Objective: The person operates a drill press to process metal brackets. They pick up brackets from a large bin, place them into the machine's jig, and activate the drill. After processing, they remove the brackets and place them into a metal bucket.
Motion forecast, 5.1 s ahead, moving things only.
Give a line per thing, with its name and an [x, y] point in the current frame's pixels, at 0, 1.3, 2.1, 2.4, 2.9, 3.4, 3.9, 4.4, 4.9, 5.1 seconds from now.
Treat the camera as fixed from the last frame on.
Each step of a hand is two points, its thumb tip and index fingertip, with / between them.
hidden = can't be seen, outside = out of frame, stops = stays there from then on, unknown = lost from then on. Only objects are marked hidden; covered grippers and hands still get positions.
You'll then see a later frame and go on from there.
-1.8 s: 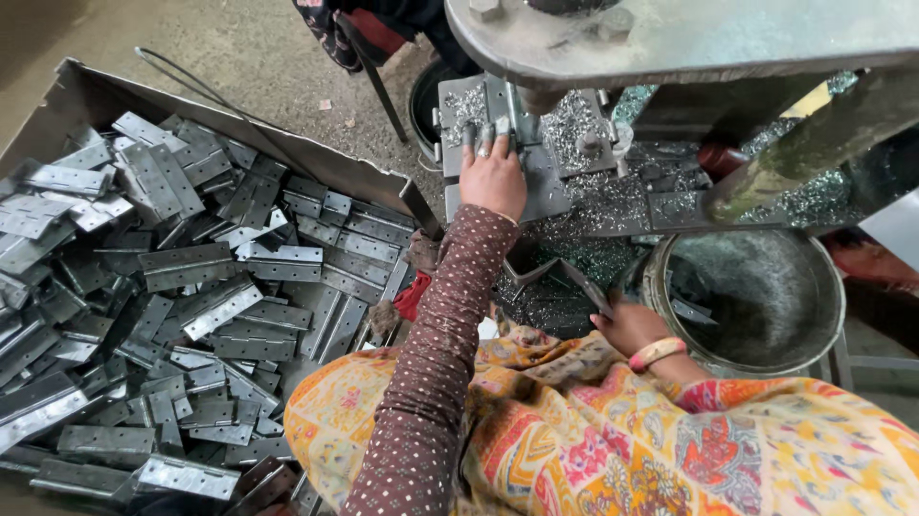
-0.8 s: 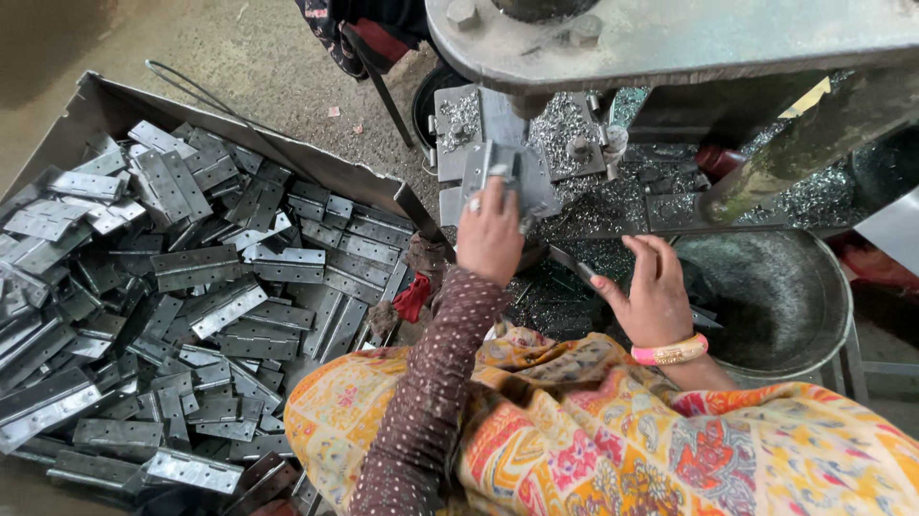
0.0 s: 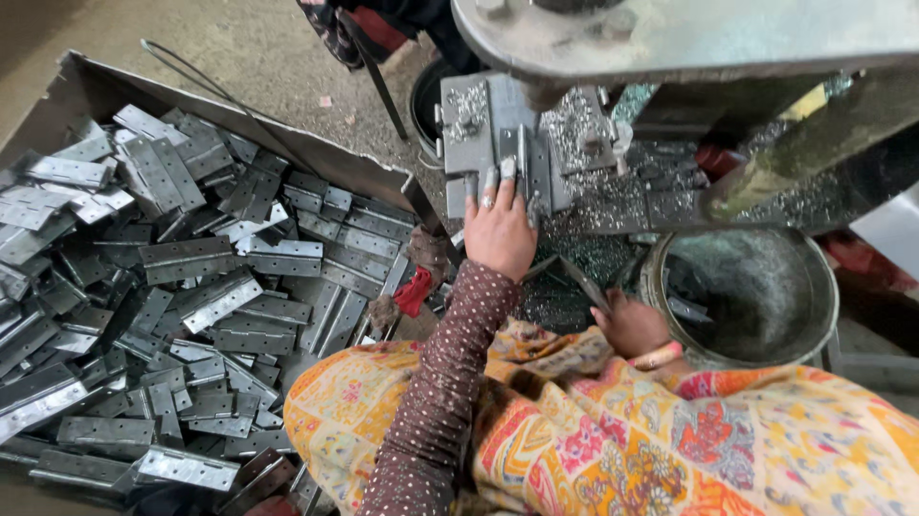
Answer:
bent metal lever handle: [580, 280] [577, 281] [580, 286] [597, 261] [607, 261] [599, 273] [585, 278] [581, 283] [587, 277] [582, 294]
steel hinge bracket: [521, 169] [512, 126] [496, 114] [515, 108] [515, 108] [515, 108] [515, 108] [515, 108] [515, 108] hidden
steel hinge bracket: [220, 302] [220, 302] [220, 302] [220, 302] [222, 292] [282, 272] [485, 195] [525, 172] [519, 162] [518, 159]
left hand: [528, 222]/[516, 197] [524, 186]/[518, 174] [508, 187]/[503, 174] [343, 234]/[339, 228] [234, 303]/[229, 287] [278, 291]/[262, 263] [507, 229]/[481, 197] [535, 208]/[516, 181] [525, 199]/[515, 182] [524, 197]/[514, 178]
right hand: [592, 315]/[612, 299] [591, 311]/[609, 299] [593, 315]/[607, 303] [618, 305]/[646, 298] [626, 305]/[659, 296] [609, 306]/[635, 298] [594, 313]/[622, 301] [596, 319]/[618, 304] [598, 314]/[624, 305] [596, 326]/[613, 313]

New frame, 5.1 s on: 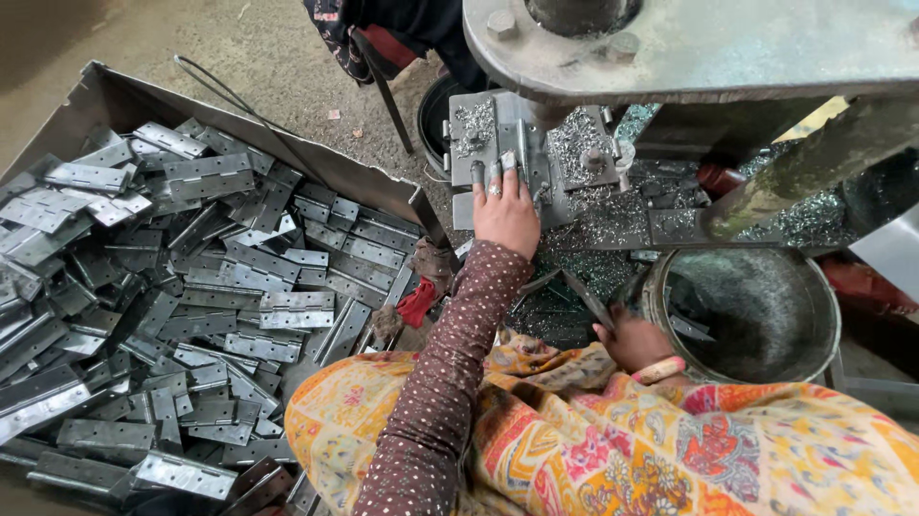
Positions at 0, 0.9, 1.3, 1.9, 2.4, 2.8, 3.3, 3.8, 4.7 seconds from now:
bent metal lever handle: [583, 292] [585, 272] [578, 283] [580, 282] [585, 275] [581, 269] [582, 268] [582, 289] [584, 270]
steel hinge bracket: [520, 158] [518, 123] [514, 117] [514, 113] [544, 206] [520, 182] [527, 186] [530, 175] [522, 132]
left hand: [526, 196]/[516, 177] [522, 175]/[518, 167] [517, 160]/[511, 147] [512, 162]/[510, 152] [534, 247]/[536, 230] [527, 208]/[521, 201] [536, 233]/[512, 199] [532, 231]/[521, 198] [530, 187]/[521, 170]
right hand: [597, 324]/[614, 311] [595, 310]/[622, 301] [591, 313]/[617, 310] [595, 317]/[615, 308] [601, 279]/[634, 247] [603, 279]/[638, 246] [590, 295]/[617, 261] [598, 323]/[615, 312] [596, 306]/[622, 296]

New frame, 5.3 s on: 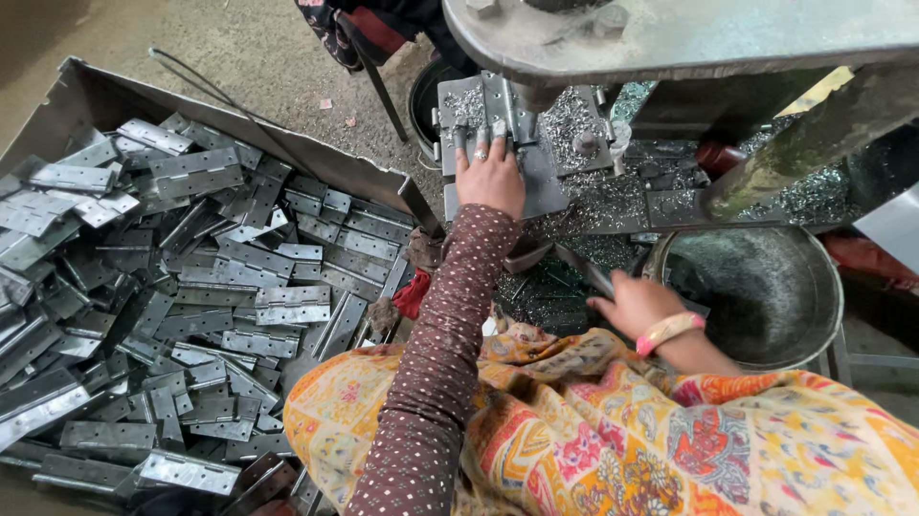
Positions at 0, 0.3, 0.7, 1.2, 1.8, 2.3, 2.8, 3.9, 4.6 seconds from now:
bent metal lever handle: [582, 267] [578, 279] [596, 265] [599, 259] [582, 271] stops
steel hinge bracket: [293, 305] [293, 305] [294, 300] [295, 295] [314, 278] [485, 188] [517, 179] [508, 152] [505, 127]
left hand: [513, 166]/[508, 159] [505, 179]/[502, 169] [315, 279]/[315, 260] [299, 310]/[300, 289] [302, 300]/[292, 264] [529, 243]/[505, 201] [533, 230]/[510, 202] [516, 199]/[505, 183] [513, 182]/[507, 172]
right hand: [594, 304]/[620, 295] [590, 307]/[605, 297] [606, 302]/[638, 294] [609, 296]/[641, 287] [592, 303]/[620, 296] [588, 308]/[615, 295] [590, 306]/[618, 292] [588, 315]/[608, 305] [587, 308]/[612, 297]

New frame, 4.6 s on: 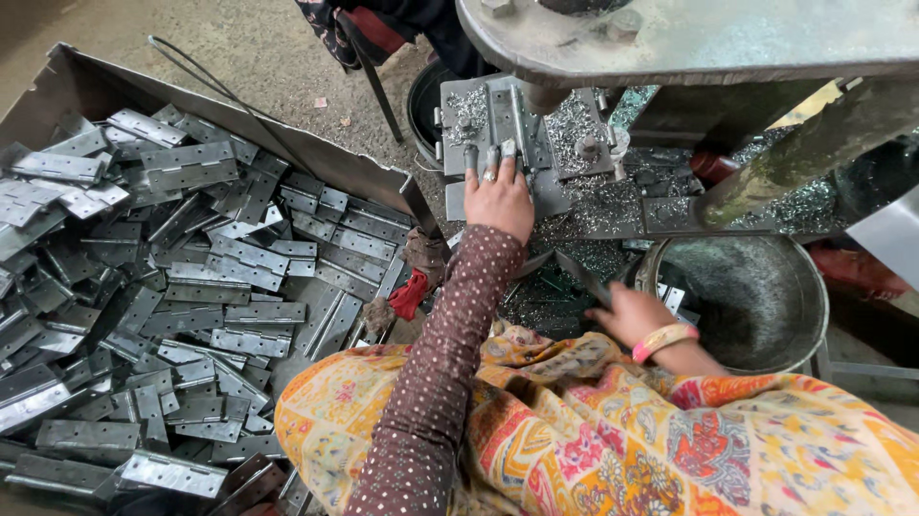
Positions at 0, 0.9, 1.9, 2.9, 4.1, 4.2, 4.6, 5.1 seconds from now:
bent metal lever handle: [580, 275] [585, 268] [574, 263] [577, 275] [581, 282] [592, 285] [608, 258] [611, 262]
steel hinge bracket: [517, 126] [541, 201] [526, 181] [517, 140] [490, 109] [510, 103] stops
steel hinge bracket: [248, 264] [248, 264] [248, 264] [248, 264] [248, 264] [247, 261] [244, 251] [241, 242]
left hand: [521, 182]/[515, 172] [533, 246]/[535, 226] [533, 224]/[516, 195] [521, 195]/[512, 177] [503, 175]/[501, 169] [499, 194]/[497, 177] [289, 259]/[258, 235] [284, 264]/[243, 227]
right hand: [589, 310]/[614, 301] [604, 272]/[633, 240] [595, 285]/[622, 251] [589, 314]/[608, 300] [593, 312]/[607, 297] [600, 313]/[617, 300] [620, 297]/[652, 284] [623, 301]/[653, 288]

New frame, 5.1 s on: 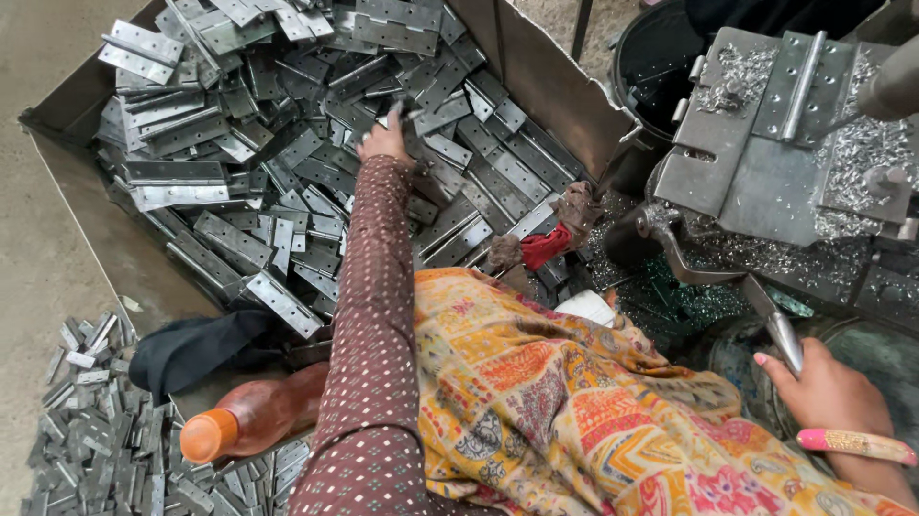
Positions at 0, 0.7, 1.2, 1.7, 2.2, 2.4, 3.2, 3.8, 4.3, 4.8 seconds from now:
bent metal lever handle: [768, 311] [736, 314] [737, 314] [725, 310] [721, 317] [730, 314] [728, 313] [771, 313] [772, 311] [758, 312]
steel hinge bracket: [395, 126] [661, 232] [818, 193] [820, 177] [811, 153] [807, 156] [825, 88] [831, 240] [793, 190] [800, 182]
left hand: [412, 163]/[389, 109] [590, 258]/[604, 246] [729, 243]/[723, 204] [725, 231]/[719, 206] [730, 217]/[720, 196] [736, 210]/[723, 194] [745, 146]/[737, 141] [736, 267]/[744, 249] [740, 216]/[739, 197] [733, 239]/[729, 199]
right hand: [762, 359]/[803, 360] [731, 355]/[770, 362] [731, 358]/[767, 359] [723, 354]/[750, 354] [718, 362]/[742, 360] [723, 360]/[754, 362] [724, 353]/[757, 344] [793, 338]/[859, 319] [790, 339]/[863, 320] [763, 343]/[815, 323]

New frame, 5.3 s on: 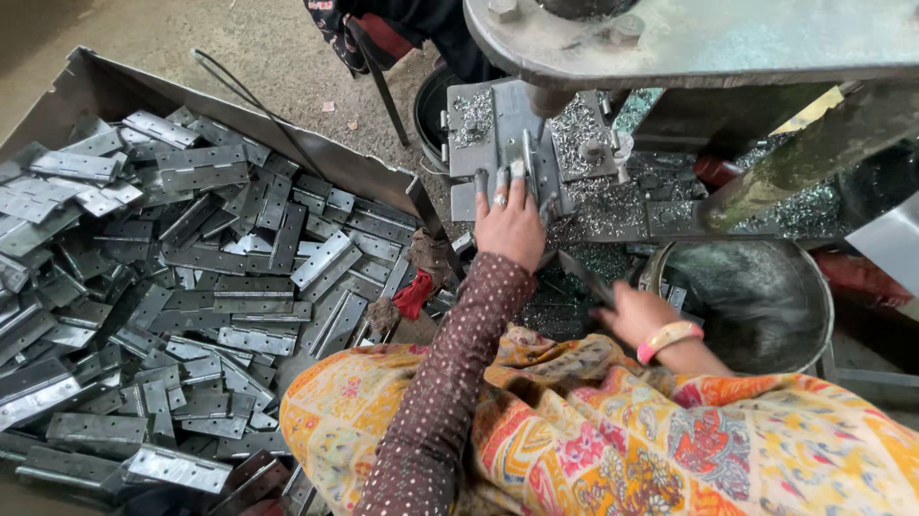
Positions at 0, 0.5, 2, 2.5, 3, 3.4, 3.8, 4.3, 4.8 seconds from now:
bent metal lever handle: [583, 275] [583, 275] [602, 272] [597, 268] [585, 275] [581, 271] [581, 289] [586, 282] [584, 270]
steel hinge bracket: [527, 169] [521, 143] [518, 108] [518, 108] [518, 108] [518, 108] [518, 108] hidden hidden
steel hinge bracket: [326, 265] [326, 265] [326, 265] [340, 250] [407, 196] [528, 187] [528, 170] [524, 148] [521, 128]
left hand: [535, 209]/[523, 185] [529, 193]/[517, 177] [392, 216]/[386, 195] [327, 258]/[328, 236] [392, 206]/[379, 169] [540, 238]/[520, 211] [531, 219]/[515, 190] [527, 190]/[515, 170] [529, 182]/[521, 168]

